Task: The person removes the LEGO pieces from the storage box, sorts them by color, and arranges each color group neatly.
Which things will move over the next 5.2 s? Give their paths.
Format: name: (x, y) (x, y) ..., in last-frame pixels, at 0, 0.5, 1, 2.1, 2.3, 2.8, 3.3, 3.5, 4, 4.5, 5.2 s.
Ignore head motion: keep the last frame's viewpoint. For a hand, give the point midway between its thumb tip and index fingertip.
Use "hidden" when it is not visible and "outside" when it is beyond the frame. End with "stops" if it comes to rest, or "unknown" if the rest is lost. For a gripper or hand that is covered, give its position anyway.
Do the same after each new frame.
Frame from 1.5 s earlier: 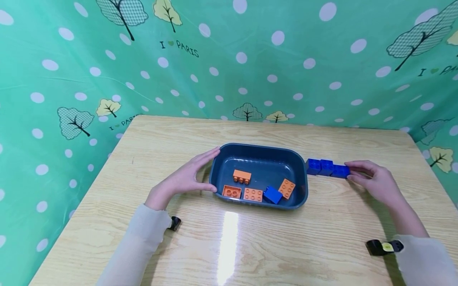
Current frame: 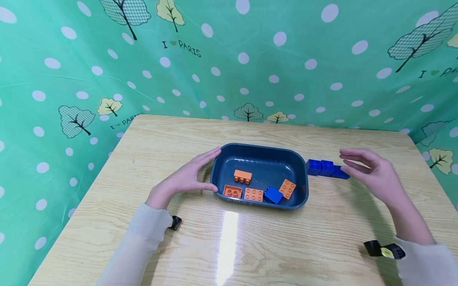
blue square LEGO brick: (273, 195) (273, 195) (273, 195) (273, 195) (273, 195) (273, 195) (265, 190) stops
right hand: (343, 160) (321, 164) (299, 169) (273, 185) (274, 188) (272, 194) (264, 189) (262, 187) (262, 187) (261, 184) (261, 188)

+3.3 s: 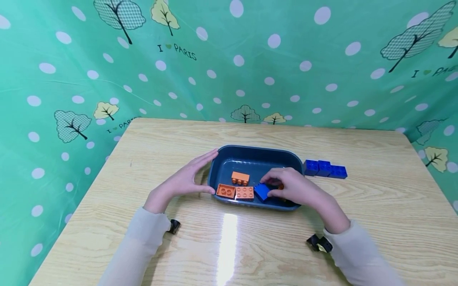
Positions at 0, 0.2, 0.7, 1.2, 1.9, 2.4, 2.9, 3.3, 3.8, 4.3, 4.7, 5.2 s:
blue square LEGO brick: (262, 191) (259, 190) (260, 190) (260, 189) (259, 192) (258, 196) (259, 193) (260, 182) (279, 177) (325, 167) (354, 164) (362, 170)
right hand: (262, 190) (259, 188) (259, 188) (259, 185) (258, 189) (256, 199) (256, 195) (258, 182) (277, 178) (327, 167) (358, 166) (364, 171)

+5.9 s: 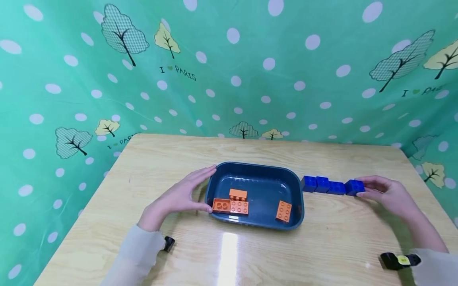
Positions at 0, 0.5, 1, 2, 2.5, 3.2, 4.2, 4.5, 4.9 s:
right hand: (357, 188) (355, 187) (357, 186) (316, 179) (260, 194) (241, 207) (241, 207) (241, 201) (250, 200)

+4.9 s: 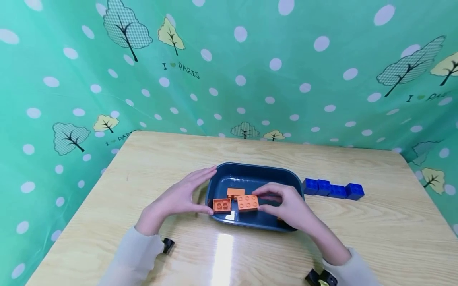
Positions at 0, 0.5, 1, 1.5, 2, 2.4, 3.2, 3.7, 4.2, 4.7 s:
orange 2x3 LEGO brick: (248, 203) (288, 193) (318, 200) (316, 202) stops
right hand: (253, 202) (297, 194) (326, 199) (323, 203) (321, 204) (320, 204) (329, 197) (281, 195) (233, 200) (229, 196)

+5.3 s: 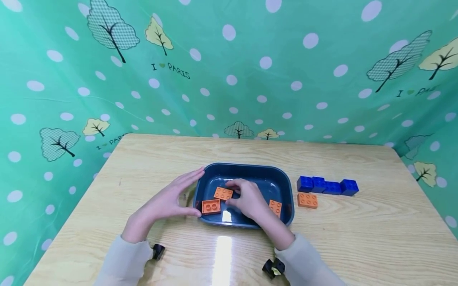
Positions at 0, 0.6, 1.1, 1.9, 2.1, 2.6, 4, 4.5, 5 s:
orange 2x3 LEGO brick: (223, 194) (223, 192) (218, 190) (221, 191) (232, 190) (284, 184) (330, 204) stops
right hand: (222, 194) (223, 194) (220, 190) (224, 191) (236, 190) (288, 183) (335, 206) (332, 206) (339, 200)

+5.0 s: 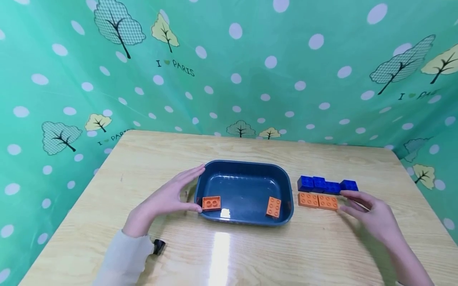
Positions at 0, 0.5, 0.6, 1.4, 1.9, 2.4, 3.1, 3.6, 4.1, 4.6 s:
orange 2x3 LEGO brick: (211, 203) (211, 203) (211, 203) (211, 203) (211, 203) (211, 203) (210, 204) (209, 200) (216, 194) (243, 195)
right hand: (339, 200) (335, 197) (329, 197) (256, 199) (224, 196) (217, 201) (214, 203) (210, 198) (210, 189) (238, 185)

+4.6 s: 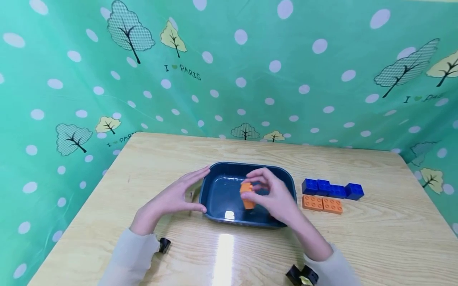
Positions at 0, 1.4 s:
orange 2x3 LEGO brick: (248, 195) (355, 204)
right hand: (242, 186) (353, 204)

